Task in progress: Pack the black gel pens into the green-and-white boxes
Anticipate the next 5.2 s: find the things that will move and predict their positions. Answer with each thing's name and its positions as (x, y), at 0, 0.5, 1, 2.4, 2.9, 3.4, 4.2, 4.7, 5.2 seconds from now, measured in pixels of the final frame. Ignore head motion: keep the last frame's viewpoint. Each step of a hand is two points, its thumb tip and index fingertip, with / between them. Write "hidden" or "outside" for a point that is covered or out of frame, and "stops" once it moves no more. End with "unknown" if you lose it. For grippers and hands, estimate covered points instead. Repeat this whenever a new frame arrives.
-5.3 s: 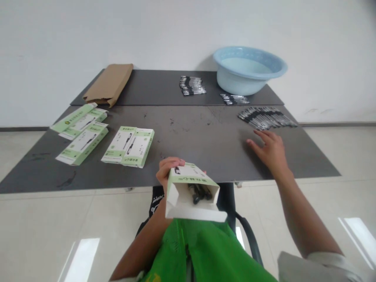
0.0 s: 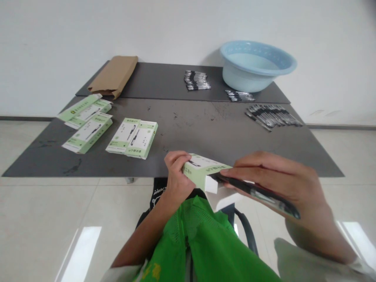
green-and-white pen box: (204, 172) (211, 180) (201, 184) (202, 167) (203, 179) (205, 183) (195, 187) (209, 164) (214, 158)
black gel pen: hidden hidden hidden (292, 113) (274, 193) (233, 202) hidden hidden hidden
left hand: (194, 163)/(190, 158) (201, 167)/(192, 160) (192, 164)/(184, 160) (197, 161)/(184, 152) (194, 167)/(185, 160) (196, 169)/(186, 163) (187, 164)/(180, 159) unknown

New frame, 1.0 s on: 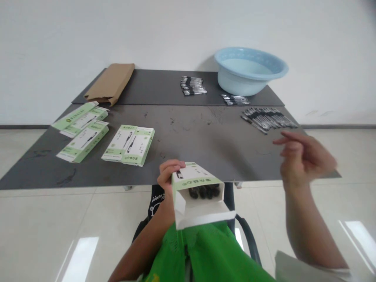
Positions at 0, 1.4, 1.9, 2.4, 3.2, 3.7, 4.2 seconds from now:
green-and-white pen box: (198, 192) (199, 173) (200, 186) (202, 191) (191, 195) (206, 171) (211, 165)
black gel pen: hidden (282, 120) (268, 202) (229, 213) hidden hidden hidden
left hand: (189, 170)/(180, 168) (194, 166)/(180, 159) (191, 173)/(181, 167) (194, 176)/(183, 170) (183, 171)/(176, 167) unknown
right hand: (277, 141)/(276, 129) (265, 142)/(257, 130) (221, 194)/(218, 190) (221, 209)/(203, 192) unknown

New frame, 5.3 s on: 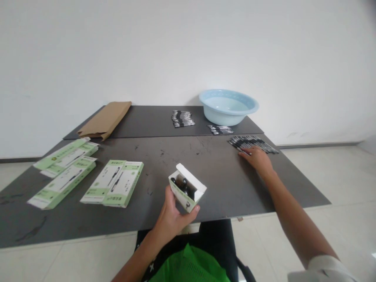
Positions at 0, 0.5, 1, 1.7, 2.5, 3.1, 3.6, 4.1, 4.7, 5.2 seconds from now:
green-and-white pen box: (186, 190) (183, 184) (193, 189) (193, 188) (189, 187) (179, 184) (185, 184) (191, 190) (190, 187) (189, 185)
black gel pen: hidden (241, 145) (245, 191) (200, 181) hidden hidden hidden hidden hidden hidden
black gel pen: hidden hidden hidden hidden hidden hidden (238, 145) (225, 155) (193, 178) hidden
left hand: (194, 206)/(180, 186) (192, 200)/(176, 184) (192, 204)/(178, 183) (191, 203)/(179, 184) (191, 202)/(176, 186) (187, 196)/(172, 185) (189, 200)/(173, 184) stops
right hand: (241, 153)/(243, 149) (238, 148)/(240, 151) (214, 197)/(213, 189) (193, 188)/(199, 193) (228, 152)/(231, 141) (239, 150)/(242, 146) (234, 145)/(238, 147) unknown

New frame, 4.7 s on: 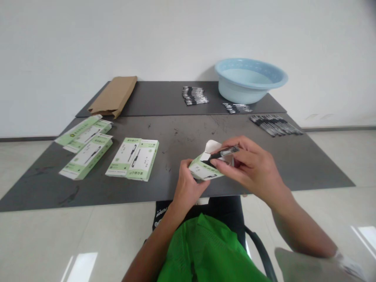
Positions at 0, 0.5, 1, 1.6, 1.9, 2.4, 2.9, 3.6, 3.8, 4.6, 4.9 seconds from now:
green-and-white pen box: (207, 164) (206, 163) (206, 163) (207, 163) (200, 161) (197, 160) (198, 159) (200, 160) (203, 162) (209, 166) (207, 164)
black gel pen: hidden hidden hidden hidden hidden hidden hidden (308, 132) (309, 154) (229, 156) (223, 150)
right hand: (215, 163)/(226, 170) (222, 164)/(218, 151) (216, 158)/(209, 149) (229, 162)/(220, 153) (275, 131)/(274, 122) (262, 131)/(265, 128) (260, 131)/(263, 129) (280, 136)/(273, 138) (263, 160)/(264, 156) (217, 164)/(220, 164) (218, 160)/(225, 158)

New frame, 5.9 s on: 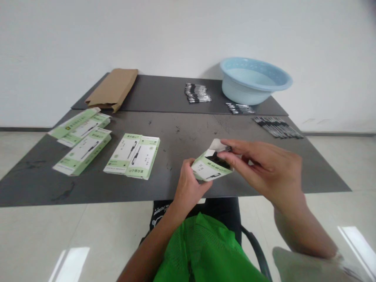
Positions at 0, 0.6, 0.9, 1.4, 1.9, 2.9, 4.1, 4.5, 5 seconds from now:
green-and-white pen box: (210, 164) (210, 164) (210, 164) (201, 160) (209, 165) (187, 158) (192, 170) (198, 174) (200, 174)
black gel pen: hidden hidden hidden hidden hidden hidden (299, 120) (302, 170) (253, 166)
left hand: (207, 179)/(195, 162) (207, 179)/(196, 163) (207, 179)/(195, 162) (211, 177)/(191, 163) (219, 187)/(205, 167) (202, 172)/(201, 162) (204, 193)/(207, 174) (206, 199)/(209, 176) (209, 200)/(212, 174)
right hand: (225, 156)/(222, 145) (224, 163)/(219, 159) (227, 169)/(220, 157) (243, 177)/(265, 140) (218, 170)/(218, 154) (261, 139)/(266, 132) (287, 132)/(280, 134) (269, 181)/(266, 175) (228, 174)/(224, 171)

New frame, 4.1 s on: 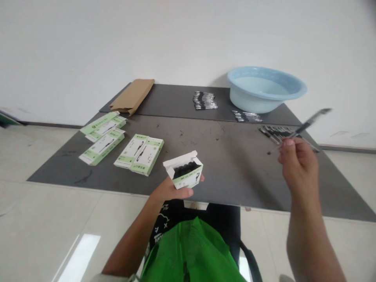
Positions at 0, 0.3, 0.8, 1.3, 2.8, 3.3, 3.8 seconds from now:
green-and-white pen box: (185, 172) (190, 176) (193, 176) (195, 178) (193, 180) (189, 182) hidden
black gel pen: (298, 131) (269, 178) (230, 172) (221, 170) hidden hidden hidden
left hand: (193, 194)/(200, 178) (194, 200)/(202, 179) (196, 201)/(205, 178) (195, 203)/(204, 175) (197, 197)/(203, 175) (194, 202)/(202, 180) unknown
right hand: (284, 143)/(279, 144) (240, 186)/(237, 179) (207, 176)/(205, 174) (203, 180)/(219, 193) (274, 153)/(292, 139) (270, 149)/(275, 145) (269, 141)/(274, 139)

